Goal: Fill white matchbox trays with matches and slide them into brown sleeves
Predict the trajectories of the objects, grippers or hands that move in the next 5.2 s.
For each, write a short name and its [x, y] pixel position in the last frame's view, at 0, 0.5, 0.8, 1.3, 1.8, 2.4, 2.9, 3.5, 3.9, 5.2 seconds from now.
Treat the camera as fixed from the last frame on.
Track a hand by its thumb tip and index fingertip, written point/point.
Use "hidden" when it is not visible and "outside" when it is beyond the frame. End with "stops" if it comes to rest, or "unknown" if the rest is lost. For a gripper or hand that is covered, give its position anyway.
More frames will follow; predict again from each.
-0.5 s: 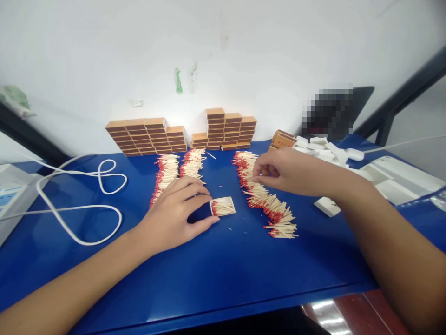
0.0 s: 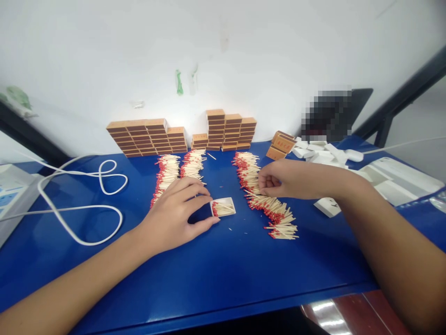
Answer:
pinch of red-tipped matches: hidden hidden [256, 189] [223, 204] hidden hidden hidden hidden hidden hidden
pinch of red-tipped matches: hidden hidden hidden hidden hidden [249, 193] [252, 188] [221, 203] [224, 204] hidden
right hand: [267, 196]/[271, 196] [266, 196]/[268, 195] [265, 194]/[267, 193] [229, 209]/[232, 208] [231, 198]/[234, 201] [258, 197]/[263, 197] [255, 190]/[259, 193] [221, 204]/[226, 208] [228, 203]/[233, 207] [268, 197]/[274, 199]

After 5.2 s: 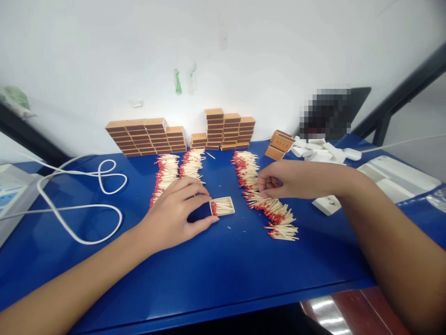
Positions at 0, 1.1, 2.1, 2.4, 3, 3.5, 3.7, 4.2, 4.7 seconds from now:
pinch of red-tipped matches: [259, 193] [223, 202] hidden hidden hidden hidden hidden hidden hidden
right hand: [267, 196]/[272, 198] [231, 204]/[236, 207] [233, 211]/[234, 215] [232, 211]/[235, 214] [230, 207]/[224, 214] [230, 204]/[228, 208] [232, 208]/[233, 211] [226, 206]/[228, 208] [230, 209]/[237, 213]

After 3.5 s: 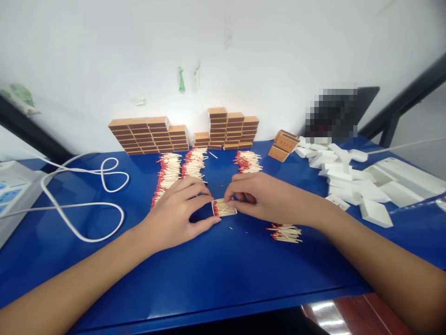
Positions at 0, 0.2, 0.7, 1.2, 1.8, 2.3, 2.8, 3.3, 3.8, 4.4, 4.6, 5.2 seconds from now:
pinch of red-tipped matches: hidden hidden hidden hidden hidden hidden [261, 189] [260, 190] [241, 184] [225, 203] hidden hidden
right hand: [233, 204]/[230, 208] [235, 208]/[236, 211] [228, 206]/[230, 208] [232, 209]/[239, 213] [268, 189]/[269, 187] [266, 193]/[270, 192] [266, 193]/[271, 194] [267, 194]/[273, 195] [244, 191]/[253, 191] [233, 205]/[237, 207] [232, 200]/[236, 206] [266, 194]/[269, 195]

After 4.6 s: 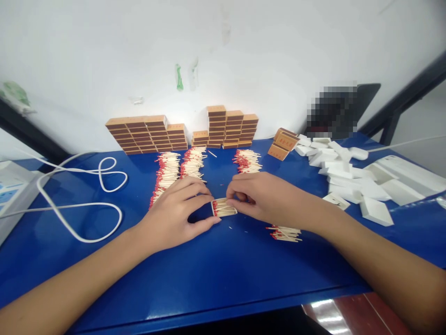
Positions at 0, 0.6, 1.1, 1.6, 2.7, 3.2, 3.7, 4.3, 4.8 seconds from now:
pinch of red-tipped matches: hidden [255, 190] [254, 189] [241, 193] [231, 192] [225, 204] hidden hidden hidden
right hand: [231, 200]/[236, 205] [265, 193]/[269, 194] [265, 193]/[269, 193] [249, 197]/[254, 198] [242, 195]/[236, 192] [232, 205]/[230, 205] [239, 197]/[240, 200] [252, 188]/[258, 192] [257, 194]/[259, 194]

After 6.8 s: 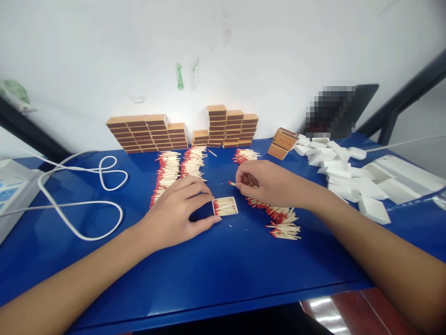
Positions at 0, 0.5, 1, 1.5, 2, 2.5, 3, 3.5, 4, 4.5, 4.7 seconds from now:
pinch of red-tipped matches: [235, 184] [228, 195] [224, 200] [224, 201] hidden hidden hidden hidden hidden hidden hidden
pinch of red-tipped matches: hidden hidden hidden hidden hidden hidden hidden [249, 190] [250, 189] [244, 187] [232, 196]
right hand: [238, 188]/[244, 190] [234, 196]/[239, 198] [232, 203]/[235, 204] [229, 201]/[234, 202] [227, 198]/[232, 200] [238, 199]/[251, 200] [255, 218]/[264, 225] [260, 189]/[265, 192] [262, 189]/[266, 193] [252, 189]/[261, 192] [239, 198]/[247, 202]

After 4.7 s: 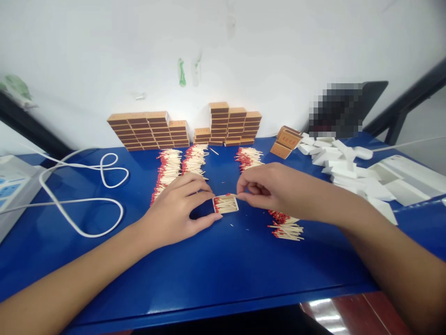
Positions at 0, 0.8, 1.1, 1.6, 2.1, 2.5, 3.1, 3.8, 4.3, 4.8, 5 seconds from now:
white matchbox tray: [225, 204] [223, 204] [224, 205] [224, 205] [224, 206] [223, 205] [220, 205] [224, 204] [220, 195] [216, 190] [209, 172]
brown matchbox sleeve: [289, 138] [289, 138] [289, 138] [289, 138] [289, 138] [289, 138] [289, 138] [289, 138] [287, 134] [287, 135] [275, 123]
pinch of red-tipped matches: [233, 195] [225, 201] hidden hidden hidden hidden hidden hidden hidden hidden hidden
left hand: [221, 214]/[217, 201] [221, 215]/[218, 202] [222, 216]/[218, 203] [221, 215]/[218, 203] [221, 215]/[218, 203] [221, 215]/[217, 203] [220, 215]/[217, 204] [218, 214]/[217, 201] [214, 205]/[211, 193] [211, 199]/[208, 187] [203, 185]/[199, 174]
right hand: [241, 197]/[249, 201] [226, 205]/[228, 208] [226, 204]/[230, 207] [228, 200]/[233, 203] [227, 200]/[226, 203] [225, 207]/[228, 206] [223, 211]/[229, 215] [254, 149]/[262, 155] [289, 118]/[294, 122] [285, 138]/[296, 141] [271, 131]/[277, 134]

